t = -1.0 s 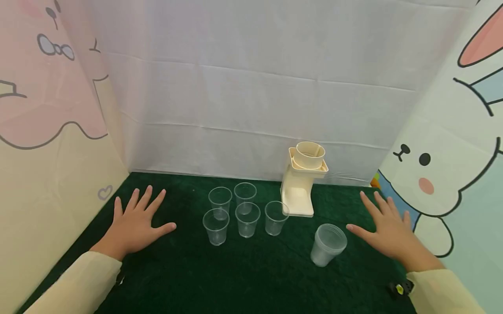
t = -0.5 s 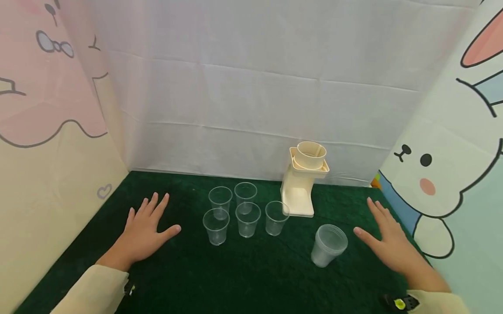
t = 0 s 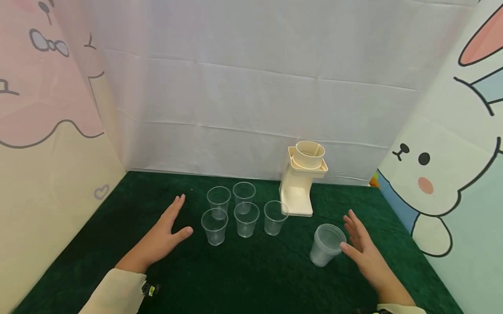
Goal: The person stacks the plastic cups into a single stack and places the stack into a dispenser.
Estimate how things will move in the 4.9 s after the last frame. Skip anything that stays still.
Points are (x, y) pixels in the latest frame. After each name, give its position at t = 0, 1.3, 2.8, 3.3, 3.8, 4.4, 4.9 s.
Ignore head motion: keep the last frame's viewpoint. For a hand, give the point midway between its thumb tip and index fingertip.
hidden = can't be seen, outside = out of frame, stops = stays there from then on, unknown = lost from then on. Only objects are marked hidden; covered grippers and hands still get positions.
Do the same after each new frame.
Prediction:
clear plastic cup: (215, 227) (215, 226) (213, 226) (210, 219) (230, 214) (278, 225) (301, 224)
left hand: (186, 212) (213, 221) (213, 218) (209, 212) (231, 209) (280, 219) (303, 215)
right hand: (344, 223) (327, 231) stops

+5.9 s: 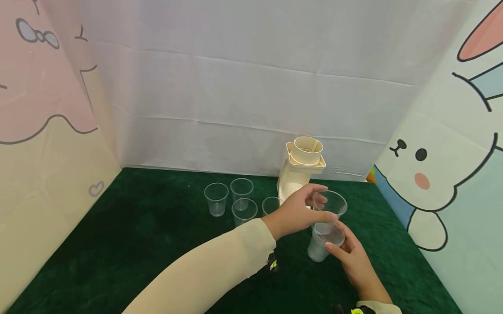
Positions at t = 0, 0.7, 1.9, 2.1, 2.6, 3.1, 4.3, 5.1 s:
clear plastic cup: (328, 212) (332, 220) (327, 238) stops
left hand: (331, 202) (335, 212) (328, 226) (325, 222) (314, 211) (301, 220) (220, 192) unknown

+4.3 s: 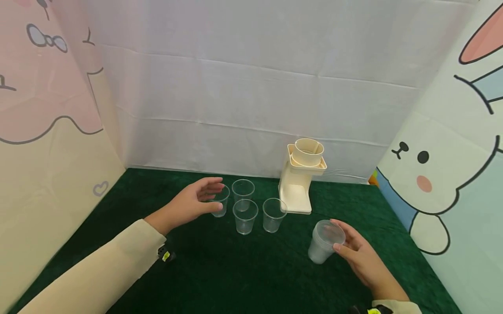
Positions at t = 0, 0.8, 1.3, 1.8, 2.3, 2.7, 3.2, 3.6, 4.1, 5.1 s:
clear plastic cup: (219, 200) (219, 200) (219, 200) (219, 200) (218, 199) (219, 199) (219, 199) (218, 196) (216, 188) (251, 188)

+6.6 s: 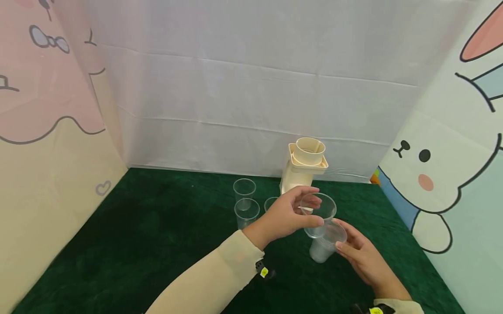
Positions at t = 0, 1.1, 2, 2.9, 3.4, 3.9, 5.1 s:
clear plastic cup: (317, 215) (336, 219) (331, 229) (329, 237) stops
left hand: (320, 204) (341, 209) (337, 218) (333, 227) (331, 228) (323, 219) (270, 200)

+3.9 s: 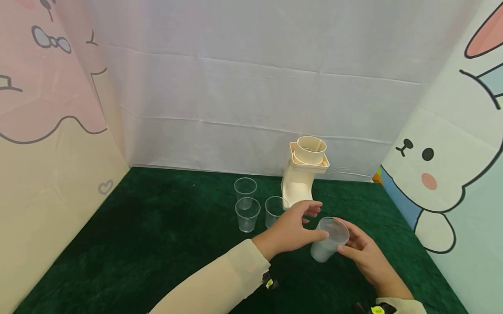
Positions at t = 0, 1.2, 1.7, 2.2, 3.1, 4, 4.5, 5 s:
left hand: (324, 218) (270, 199) (250, 193) (241, 194) (238, 206) (245, 208) stops

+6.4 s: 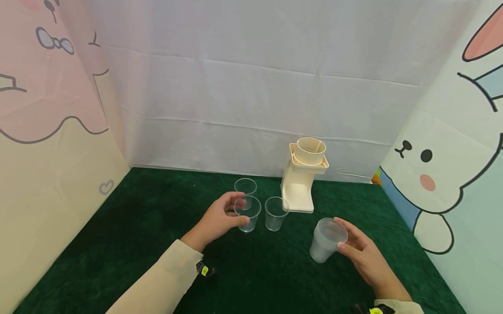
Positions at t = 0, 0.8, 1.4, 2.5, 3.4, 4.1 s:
clear plastic cup: (248, 213) (257, 208) (281, 228) (312, 211) (331, 206) (340, 215)
left hand: (245, 206) (256, 202) (280, 219) (311, 201) (330, 196) (340, 205)

